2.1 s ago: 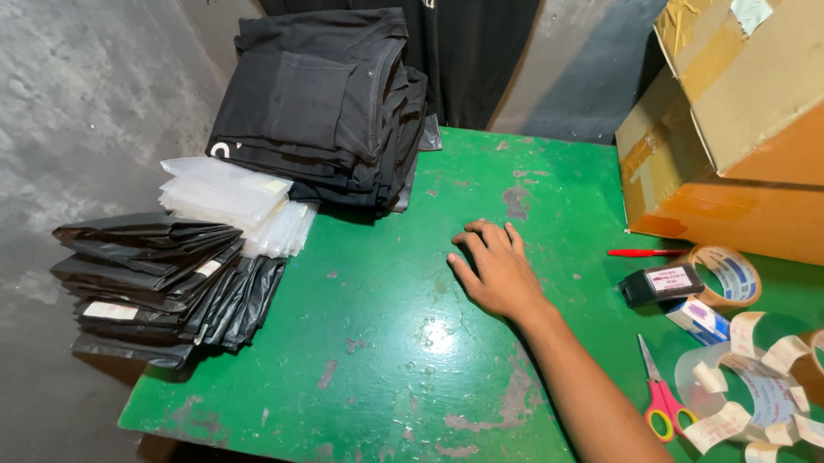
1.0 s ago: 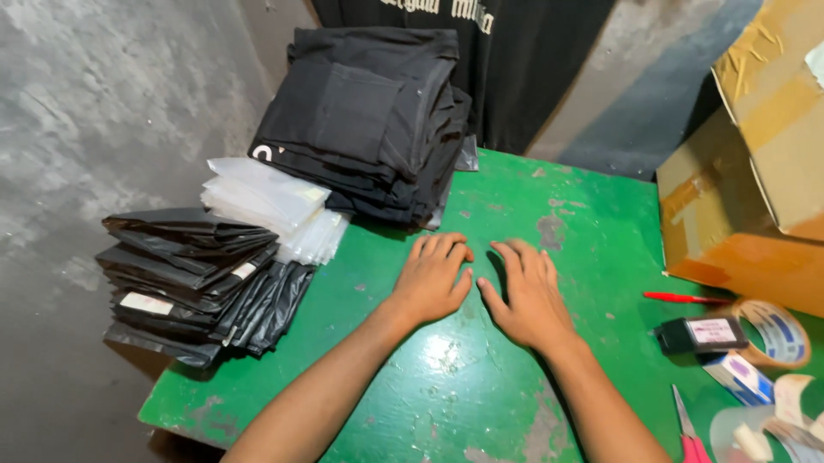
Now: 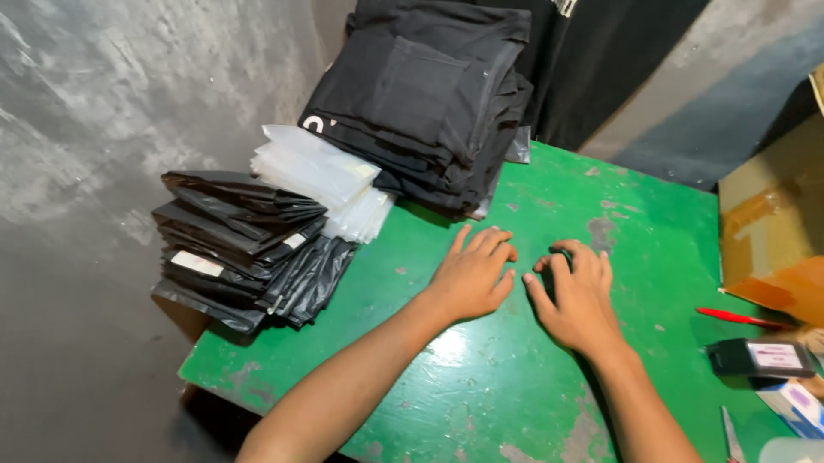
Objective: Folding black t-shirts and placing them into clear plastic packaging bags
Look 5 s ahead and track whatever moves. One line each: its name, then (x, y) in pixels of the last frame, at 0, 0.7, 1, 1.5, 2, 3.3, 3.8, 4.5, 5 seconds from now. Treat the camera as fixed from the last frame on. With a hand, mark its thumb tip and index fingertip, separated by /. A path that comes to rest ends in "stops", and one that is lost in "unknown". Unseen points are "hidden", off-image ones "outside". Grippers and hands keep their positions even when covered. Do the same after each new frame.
clear plastic bag: (319, 162) (317, 159) (313, 158) (309, 172) (534, 228) (536, 259) (584, 257) (551, 285) (538, 237)
left hand: (511, 274)/(511, 259) (466, 257)/(467, 241) (472, 255)/(473, 243) (467, 243)/(468, 227) (428, 202)/(458, 199) (480, 252)/(494, 231) (472, 238)/(484, 227) (474, 233)/(473, 229) (438, 213)/(444, 210)
right hand: (527, 280)/(541, 267) (359, 212)/(347, 197) (362, 212)/(344, 193) (363, 207)/(346, 173) (618, 230)/(600, 218) (584, 247)/(573, 225) (703, 250)/(677, 231) (770, 276)/(734, 248) (638, 254)/(653, 236)

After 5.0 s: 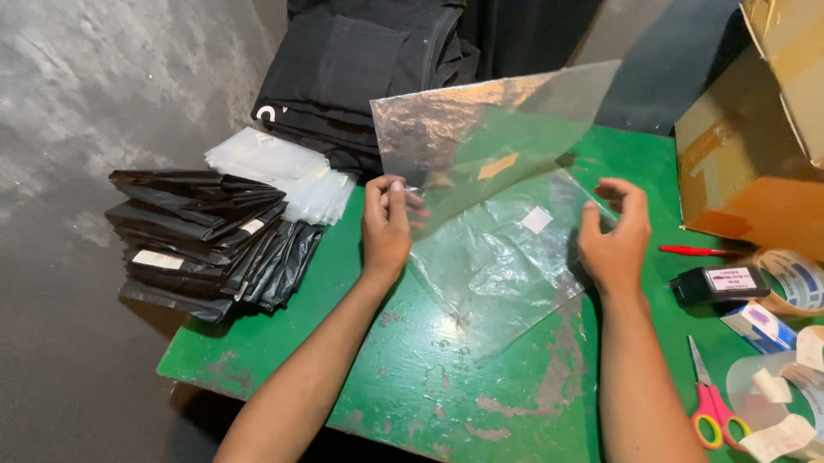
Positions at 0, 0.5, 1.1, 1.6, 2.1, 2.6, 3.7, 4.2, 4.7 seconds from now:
clear plastic bag: (496, 199) (541, 171) (553, 176) (555, 209) (566, 208) stops
folded black t-shirt with pocket: (360, 59) (360, 59) (360, 59) (360, 59) (360, 59) (356, 51) (378, 178) (398, 231) (428, 239)
left hand: (394, 187)/(401, 183) (446, 220)/(416, 162) (469, 258)/(469, 227) (475, 246)/(465, 240) (360, 183)/(399, 187) (362, 180)/(400, 187) (375, 172)/(415, 159) (366, 187)/(417, 179) (365, 184)/(433, 185)
right hand: (593, 204)/(605, 184) (572, 219)/(591, 204) (507, 253)/(530, 211) (525, 231)/(535, 215) (409, 185)/(404, 164) (347, 132)/(334, 79) (397, 252)/(388, 217) (400, 190)/(433, 165) (431, 217)/(449, 213)

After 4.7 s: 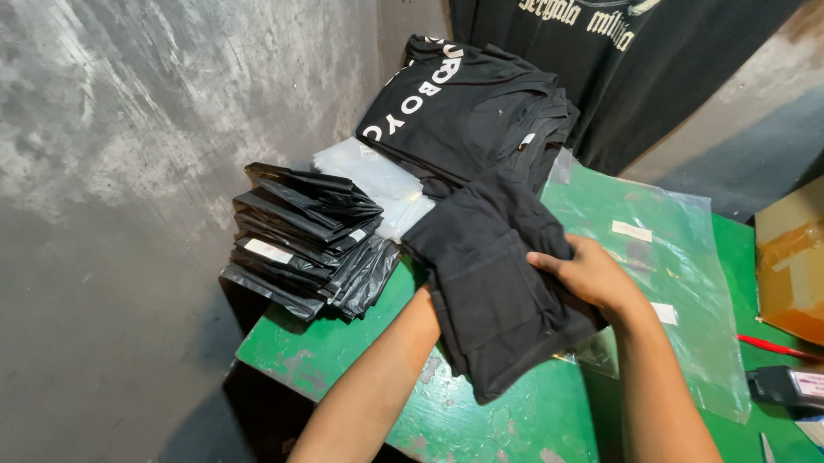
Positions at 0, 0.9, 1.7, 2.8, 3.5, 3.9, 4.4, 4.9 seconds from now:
clear plastic bag: (640, 277) (640, 277) (640, 277) (610, 287) (615, 294) (618, 295) (625, 292) (636, 276)
folded black t-shirt with pocket: (502, 283) (585, 304) (590, 300) (679, 351) (659, 424) (674, 390) (615, 314) (646, 278)
left hand: (448, 218)/(510, 231) (534, 241)/(559, 254) (597, 343)/(604, 269) (568, 329)/(564, 324) (557, 287)/(567, 276) (582, 317)/(598, 298) (632, 373)/(656, 363) (656, 382)/(674, 372)
right hand: (518, 265)/(529, 263) (587, 293)/(619, 285) (568, 326)/(598, 281) (691, 375)/(674, 347) (667, 439)/(642, 406) (677, 408)/(668, 373) (620, 367)/(643, 299) (643, 315)/(695, 255)

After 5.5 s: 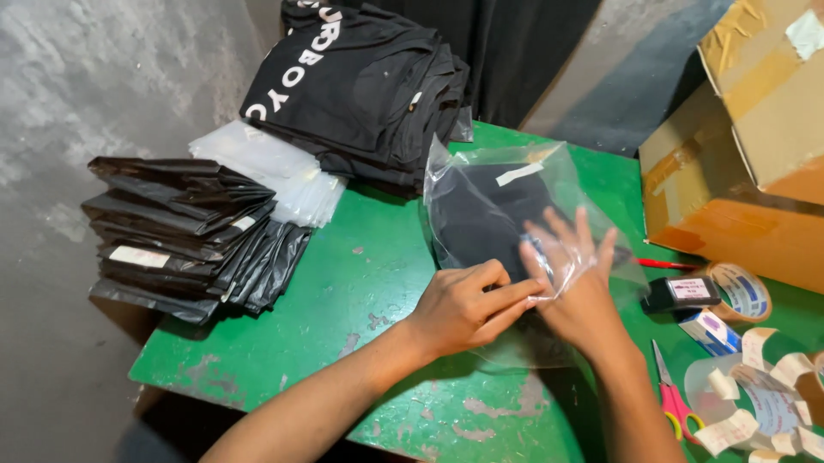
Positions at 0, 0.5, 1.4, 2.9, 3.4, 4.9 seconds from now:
clear plastic bag: (528, 244) (526, 252) (548, 286) (523, 290) (521, 297) (522, 269)
folded black t-shirt with pocket: (496, 229) (509, 238) (547, 259) (534, 265) (534, 265) (525, 264)
left hand: (530, 300)/(544, 282) (492, 321)/(502, 264) (495, 351)/(496, 282) (386, 322)/(420, 308) (395, 324)/(411, 312) (433, 247)/(433, 258)
right hand: (526, 262)/(527, 228) (508, 312)/(519, 257) (515, 317)/(548, 282) (621, 407)/(603, 360) (615, 410)/(606, 374) (610, 318)/(610, 352)

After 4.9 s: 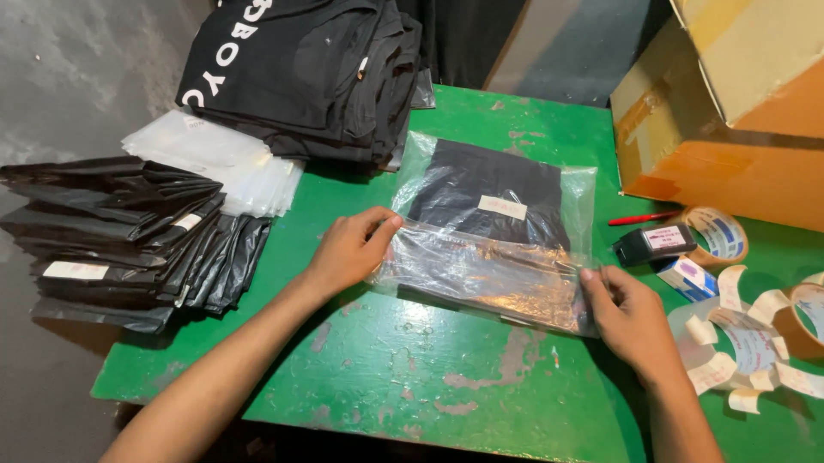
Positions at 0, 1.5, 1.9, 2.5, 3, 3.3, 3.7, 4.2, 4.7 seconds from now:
clear plastic bag: (492, 234) (497, 225) (500, 226) (497, 217) (501, 216) (489, 207) (491, 213) (500, 229) (504, 233)
folded black t-shirt with pocket: (489, 229) (494, 218) (492, 219) (475, 208) (474, 203) (458, 197) (459, 205) (484, 219) (507, 229)
left hand: (397, 221)/(400, 232) (436, 233)/(446, 198) (459, 252)/(471, 216) (453, 255)/(468, 211) (455, 223)/(461, 213) (440, 216)/(447, 210) (435, 216)/(443, 207) (457, 218)/(462, 213) (451, 253)/(452, 219)
right hand: (585, 273)/(587, 307) (512, 273)/(531, 260) (513, 276)/(538, 252) (437, 226)/(469, 215) (283, 163)/(287, 156) (143, 210)/(143, 147) (174, 177)/(167, 167) (375, 190)/(364, 171) (565, 279)/(568, 244)

